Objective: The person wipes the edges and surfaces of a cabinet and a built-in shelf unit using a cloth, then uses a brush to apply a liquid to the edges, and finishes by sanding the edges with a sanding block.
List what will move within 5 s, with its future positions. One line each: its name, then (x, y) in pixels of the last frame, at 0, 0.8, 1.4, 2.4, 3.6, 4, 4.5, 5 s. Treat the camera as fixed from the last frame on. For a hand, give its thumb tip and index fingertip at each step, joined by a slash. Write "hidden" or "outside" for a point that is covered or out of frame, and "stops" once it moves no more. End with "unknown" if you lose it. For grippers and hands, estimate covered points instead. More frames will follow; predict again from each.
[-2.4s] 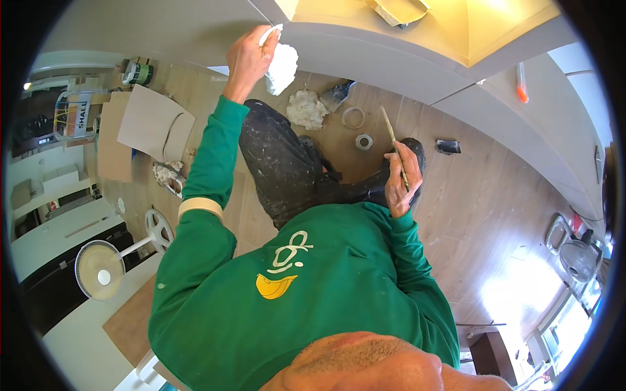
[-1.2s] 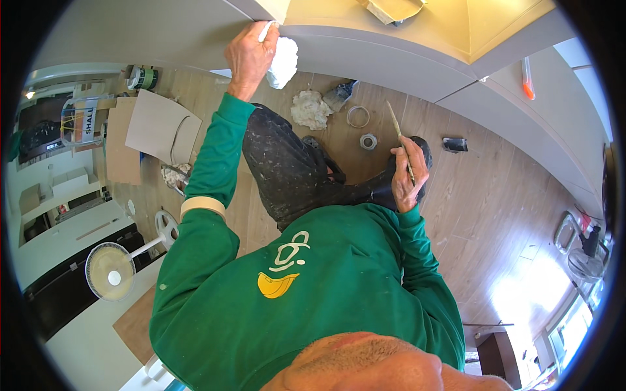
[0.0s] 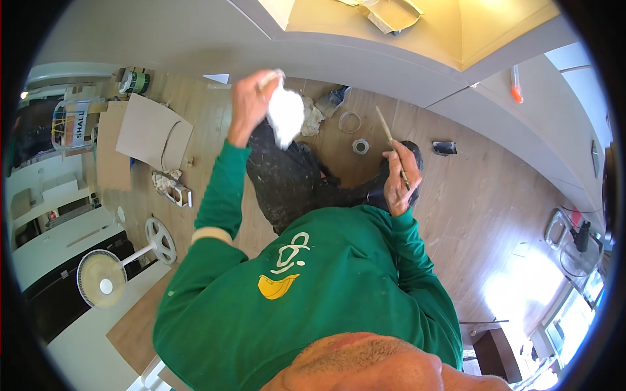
white cloth: (286, 113) (282, 163) (345, 79) (328, 209) (381, 209) (399, 243) (415, 235) (426, 217)
thin paintbrush: (392, 145) (268, 127) (249, 166) (284, 147) (368, 167) (389, 196) (410, 179) (427, 158)
small gold jar lid: hidden hidden hidden hidden hidden (299, 221) (320, 208) (372, 175)
left hand: (277, 78)/(277, 73) (252, 116)/(262, 96) (244, 157)/(250, 142) (299, 146)/(313, 144) (388, 225)/(391, 230) (292, 215)/(300, 215) (320, 190)/(318, 178) (365, 161)/(383, 161)
right hand: (394, 154)/(394, 143) (274, 143)/(273, 125) (329, 41)/(316, 24) (301, 192)/(304, 190) (375, 205)/(371, 202) (390, 234)/(385, 230) (406, 222)/(402, 216) (423, 202)/(418, 197)

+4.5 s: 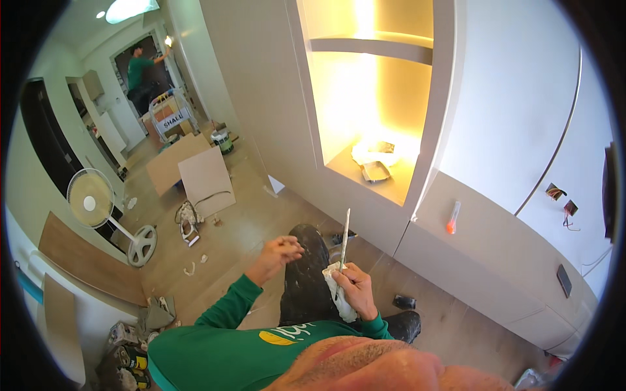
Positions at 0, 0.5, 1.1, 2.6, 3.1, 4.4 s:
white cloth: (338, 292) (350, 284) (357, 290) (380, 296) (380, 302) (377, 276)
thin paintbrush: (344, 246) (359, 240) (362, 243) (399, 252) (401, 259) (401, 238)
small gold jar lid: (284, 284) (326, 247) (337, 256) hidden hidden (376, 241)
left hand: (293, 247)/(296, 241) (325, 235)/(336, 243) (348, 247)/(354, 254) (414, 24)/(402, 18) (448, 107)/(431, 53) (382, 245)/(392, 245)
right hand: (334, 275)/(333, 274) (350, 267)/(348, 268) (352, 270)/(349, 266) (381, 275)/(378, 273) (383, 281)/(380, 279) (382, 259)/(381, 255)

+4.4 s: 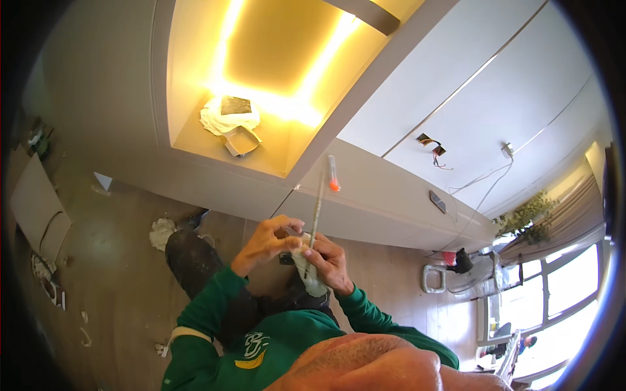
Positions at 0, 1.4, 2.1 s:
white cloth: (308, 271) (266, 231) (239, 131)
thin paintbrush: (315, 223) (239, 205) (175, 94)
left hand: (299, 238)/(299, 229) (247, 213)/(258, 214) (183, 102)/(202, 92)
right hand: (304, 252)/(298, 247) (263, 245)/(279, 213) (356, 68)/(392, 35)

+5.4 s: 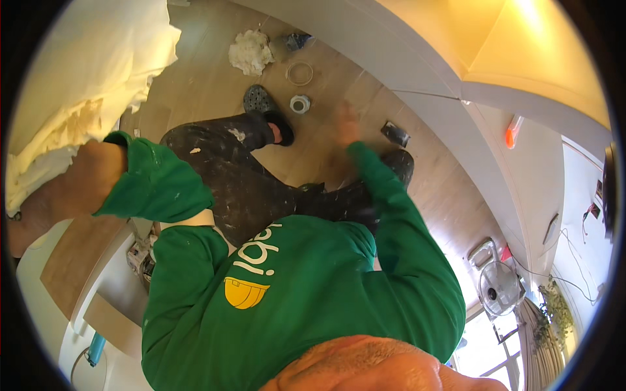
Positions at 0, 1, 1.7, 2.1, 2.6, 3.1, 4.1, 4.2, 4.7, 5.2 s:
white cloth: (88, 83) (310, 163) (384, 203) (389, 220) (392, 216) (392, 215) (383, 211) stops
thin paintbrush: hidden (279, 141) (383, 156) (398, 172) (405, 170) (408, 170) (397, 161) (403, 166) (403, 163) (401, 161)
right hand: (327, 131)/(342, 103) (336, 140)/(344, 112) (382, 189)/(381, 180) (391, 209)/(391, 200) (395, 206)/(395, 199) (395, 206)/(396, 202) (386, 202)/(391, 198) (391, 204)/(395, 200) (393, 201)/(397, 197) (392, 198)/(395, 191)

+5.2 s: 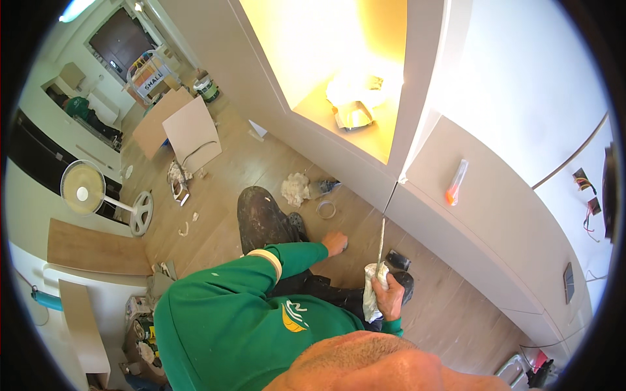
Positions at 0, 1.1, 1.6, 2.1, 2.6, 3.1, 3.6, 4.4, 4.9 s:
white cloth: (372, 291) (327, 253) (290, 208) (268, 191) (270, 194) (268, 162) (306, 154) (297, 162) (308, 158)
thin paintbrush: (380, 249) (314, 193) (266, 159) (237, 158) (241, 155) (312, 120) (312, 98) (296, 109) (310, 98)
black sanding block: (397, 260) (397, 260) (397, 260) (397, 260) (390, 258) (372, 253) (423, 204) (508, 38) hidden
left hand: (340, 248)/(339, 242) (321, 202)/(339, 209) (268, 156)/(287, 163) (243, 152)/(251, 153) (245, 156)/(257, 161) (311, 131)/(308, 121) (318, 111)/(312, 123) (301, 123)/(305, 126) (313, 116)/(316, 123)
right hand: (375, 279)/(379, 277) (316, 238)/(328, 229) (298, 195)/(304, 191) (400, 270)/(407, 263) (389, 266)/(396, 257) (379, 256)/(374, 257) (449, 205)/(434, 188) (481, 34)/(515, 32) unknown

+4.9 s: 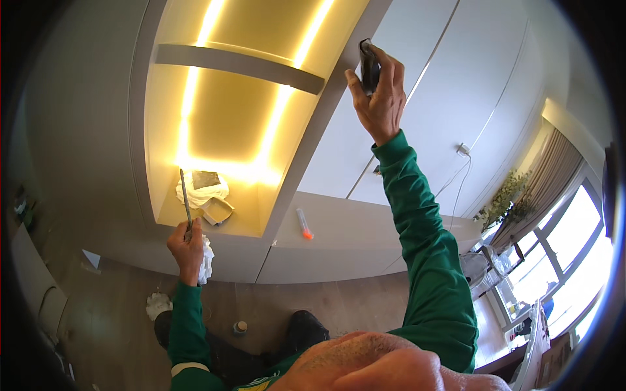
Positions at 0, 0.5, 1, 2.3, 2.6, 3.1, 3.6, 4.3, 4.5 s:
white cloth: (205, 260) (212, 256) (208, 259) (205, 261) (202, 261) (200, 262) (199, 264) (197, 268) (198, 273)
black sanding block: (369, 66) (371, 12) hidden (402, 66) (377, 92) (312, 202) (325, 125) (301, 171) (275, 220)
right hand: (348, 75)/(372, 47) (388, 20)/(367, 4) outside (418, 72)/(382, 18) (400, 87)/(349, 42) (344, 202)/(300, 181) (333, 130)/(309, 130) (312, 174)/(290, 177) (286, 226)/(271, 222)

